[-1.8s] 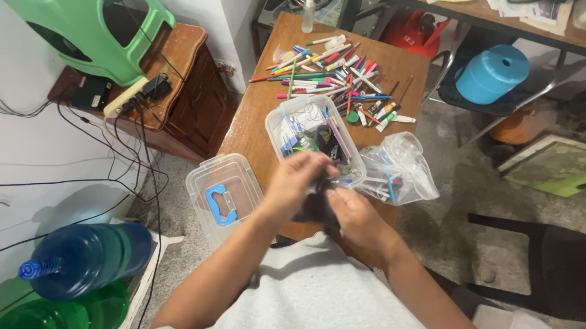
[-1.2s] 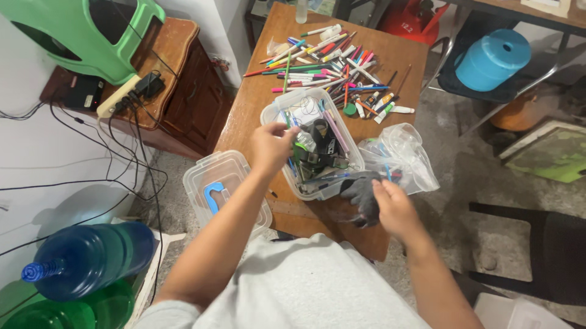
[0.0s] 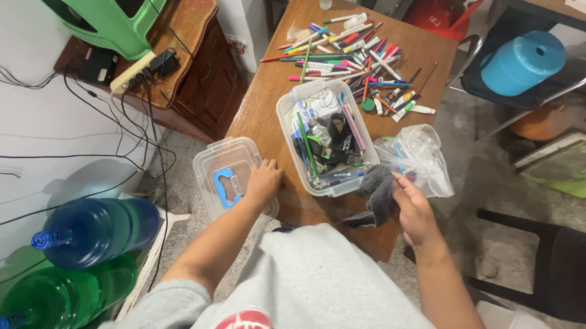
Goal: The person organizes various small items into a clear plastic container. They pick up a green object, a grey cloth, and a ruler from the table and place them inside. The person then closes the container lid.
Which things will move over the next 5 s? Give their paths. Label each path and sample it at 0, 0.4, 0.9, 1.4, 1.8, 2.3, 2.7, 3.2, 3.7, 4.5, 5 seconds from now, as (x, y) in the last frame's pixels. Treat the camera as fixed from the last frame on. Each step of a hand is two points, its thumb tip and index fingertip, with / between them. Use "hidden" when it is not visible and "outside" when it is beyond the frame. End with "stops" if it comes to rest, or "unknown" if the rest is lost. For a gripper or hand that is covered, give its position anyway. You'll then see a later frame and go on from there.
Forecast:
dark grey cloth: (376, 194) (380, 194) (376, 193) (371, 194) (371, 194) (386, 204) (411, 224) (451, 273) (466, 254) (459, 264) (440, 266)
clear pen with black tip: (283, 187) (283, 187) (283, 187) (280, 158) (299, 171) (341, 199) (410, 228) outside outside outside outside
left hand: (278, 179)/(279, 177) (281, 176)/(285, 172) (284, 177)/(292, 166) (288, 179)/(293, 172) (287, 179)/(290, 172) (336, 212)/(323, 215) (394, 219)/(398, 218) (480, 300)/(469, 295) (490, 327)/(485, 323) outside outside
right hand: (395, 185)/(385, 174) (400, 187)/(389, 175) (393, 186)/(383, 175) (400, 193)/(382, 182) (390, 193)/(380, 183) (397, 200)/(386, 192) (440, 222)/(429, 213) (465, 278)/(458, 262) (459, 279)/(455, 256) (496, 268)/(476, 253) (466, 257)/(452, 249)

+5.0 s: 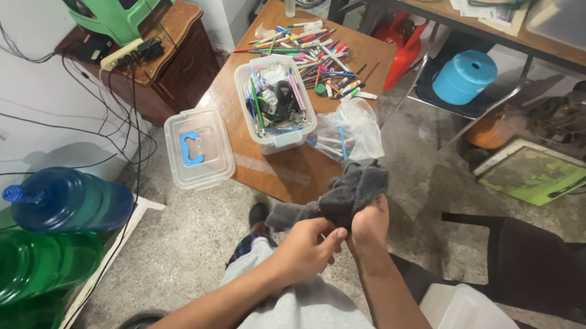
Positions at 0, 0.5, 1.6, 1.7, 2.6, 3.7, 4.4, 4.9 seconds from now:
dark grey cloth: (346, 195) (318, 164) (335, 121) (318, 130) (308, 148) (342, 144) (346, 145) (349, 143)
clear pen with black tip: (341, 234) (318, 196) (324, 147) hidden hidden (254, 89) hidden hidden
left hand: (346, 232)/(341, 243) (318, 200)/(316, 213) (318, 146)/(321, 162) (320, 139)/(323, 161) (291, 113)/(292, 116) (264, 97)/(257, 97) (225, 144)/(225, 145) (273, 123)/(267, 97)
right hand: (366, 185)/(355, 179) (339, 157)/(336, 146) (348, 119)/(340, 116) (338, 130)/(330, 129) (315, 135)/(306, 134) (359, 133)/(345, 130) (366, 129)/(345, 130) (370, 127)/(351, 122)

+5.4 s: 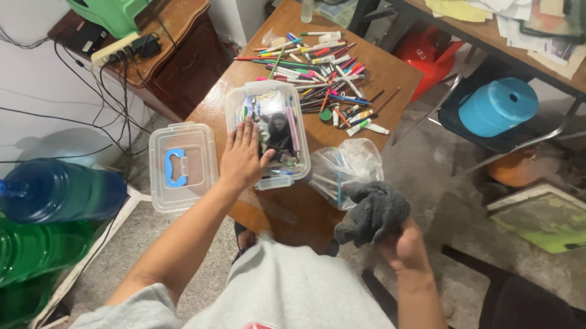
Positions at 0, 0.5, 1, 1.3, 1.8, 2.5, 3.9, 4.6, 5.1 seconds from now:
dark grey cloth: (374, 213) (401, 209) (410, 151) (405, 119) (374, 130) (334, 161) (310, 229) (327, 237) (331, 237)
left hand: (272, 151)/(253, 123) (270, 149)/(250, 122) (288, 137)/(261, 114) (283, 138)/(256, 124) (254, 204)/(242, 210) (272, 213)/(264, 219) (268, 215)/(273, 206) (281, 213)/(283, 209) (285, 225)/(291, 220)
right hand: (399, 201)/(370, 191) (429, 197)/(400, 184) (431, 133)/(397, 126) (425, 109)/(406, 119) (382, 111)/(357, 118) (342, 146)/(321, 145) (322, 221)/(309, 220) (338, 229)/(326, 228) (343, 230)/(331, 225)

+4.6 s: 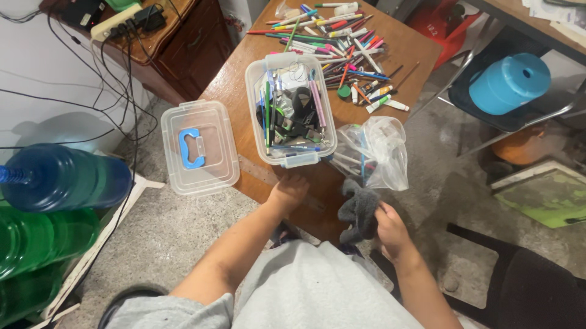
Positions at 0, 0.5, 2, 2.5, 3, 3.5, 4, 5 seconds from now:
dark grey cloth: (359, 211) (362, 212) (381, 159) (394, 157) (398, 156) (320, 205) (334, 205) (332, 191)
transparent ruler: (275, 181) (275, 181) (339, 267) (347, 234) (357, 206) (292, 137) (219, 175) (254, 160)
left hand: (302, 191)/(304, 188) (308, 203)/(314, 198) (375, 203)/(375, 222) (369, 208)/(371, 226) (350, 207)/(348, 228) (306, 153)/(316, 149) (191, 153)/(203, 152) (190, 173)/(185, 184)
right hand: (371, 203)/(357, 202) (375, 204)/(361, 200) (406, 154)/(395, 147) (424, 133)/(410, 132) (396, 158)/(389, 152) (328, 201)/(314, 195) (338, 214)/(334, 216) (328, 183)/(331, 177)

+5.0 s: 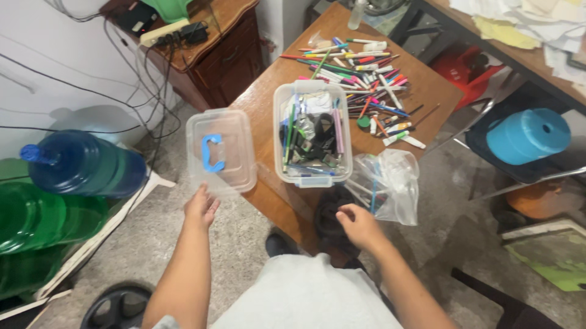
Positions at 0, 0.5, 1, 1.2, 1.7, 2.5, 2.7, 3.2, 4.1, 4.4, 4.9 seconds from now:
clear lid with blue handle: (221, 152) (186, 128) (320, 139) (315, 140) (315, 133) (317, 137) (318, 140) (317, 137) (318, 130) stops
left hand: (204, 185)/(198, 193) (165, 164)/(167, 161) (304, 177)/(303, 180) (293, 173)/(266, 162) (284, 126)/(278, 115) (286, 124)/(274, 113) (300, 122)/(278, 105) (315, 132)/(290, 104) (324, 142)/(288, 105) (329, 150)/(294, 112) (329, 152)/(293, 114)
right hand: (338, 214)/(341, 209) (356, 192)/(353, 190) (350, 148)/(359, 134) (344, 153)/(354, 139) (348, 134)/(356, 121) (315, 77)/(322, 89) (313, 82)/(325, 93) (309, 80)/(319, 80) (344, 181)/(345, 180) (327, 185)/(323, 186) (330, 188)/(327, 198)

